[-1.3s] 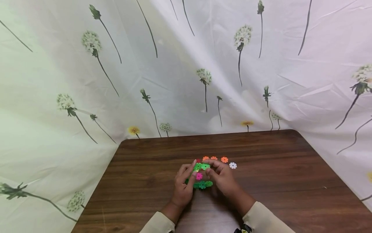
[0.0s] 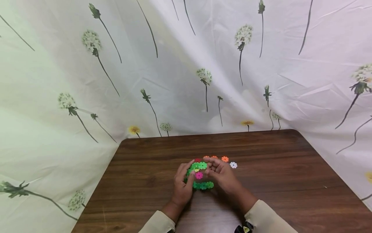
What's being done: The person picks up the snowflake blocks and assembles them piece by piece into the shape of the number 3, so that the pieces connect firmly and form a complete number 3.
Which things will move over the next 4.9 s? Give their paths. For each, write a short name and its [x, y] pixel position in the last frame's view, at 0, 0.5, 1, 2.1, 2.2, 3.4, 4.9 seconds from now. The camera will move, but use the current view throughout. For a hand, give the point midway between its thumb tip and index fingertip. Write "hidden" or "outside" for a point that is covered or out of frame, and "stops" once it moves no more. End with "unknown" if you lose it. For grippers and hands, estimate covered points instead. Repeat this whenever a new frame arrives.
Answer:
yellow snowflake block: [213, 172] [213, 172] [213, 172] [214, 172] [214, 172] [210, 163] [208, 165]
right hand: [197, 164] [204, 162] [205, 167] [205, 172] [205, 172] [203, 166] [200, 168]

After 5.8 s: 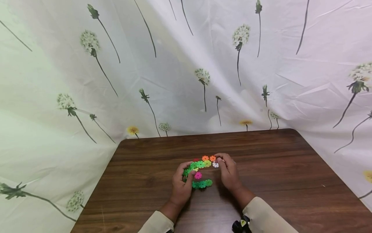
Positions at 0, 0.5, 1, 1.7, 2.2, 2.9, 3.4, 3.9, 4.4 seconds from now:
white snowflake block: [216, 164] [216, 164] [216, 164] [216, 164] [215, 165] [216, 166] [217, 159] [217, 153] [205, 156]
right hand: [209, 157] [206, 162] [208, 163] [206, 164] [206, 165] [206, 164] [208, 156] [207, 152] [197, 154]

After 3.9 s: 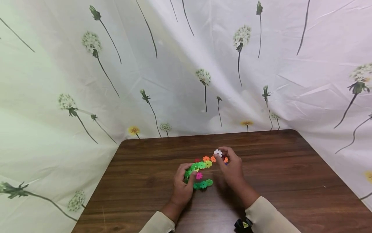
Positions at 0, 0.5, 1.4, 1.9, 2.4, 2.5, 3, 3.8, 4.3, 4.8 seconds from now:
white snowflake block: [218, 153] [206, 156] [198, 163] [197, 164] [196, 167] [195, 167] [193, 165] [194, 167] [192, 167] [191, 166]
right hand: [208, 152] [199, 155] [191, 163] [191, 166] [191, 168] [190, 168] [200, 161] [223, 155] [224, 163] [224, 165]

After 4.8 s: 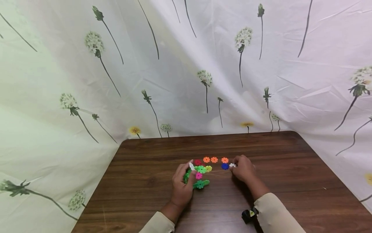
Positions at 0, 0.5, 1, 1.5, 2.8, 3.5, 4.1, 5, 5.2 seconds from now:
white snowflake block: [232, 166] [233, 164] [229, 160] [222, 156] [191, 161] [189, 165] [190, 163] stops
right hand: [224, 166] [224, 165] [221, 161] [216, 154] [185, 160] [184, 164] [191, 155] [213, 151] [215, 153]

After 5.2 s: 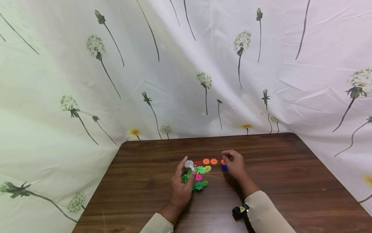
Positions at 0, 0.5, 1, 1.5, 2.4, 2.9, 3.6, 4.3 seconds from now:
blue snowflake block: [224, 168] [224, 168] [224, 168] [225, 169] [221, 159] [210, 157] [200, 159] [197, 161]
right hand: [215, 155] [216, 162] [217, 168] [218, 170] [211, 159] [202, 157] [191, 160] [187, 161]

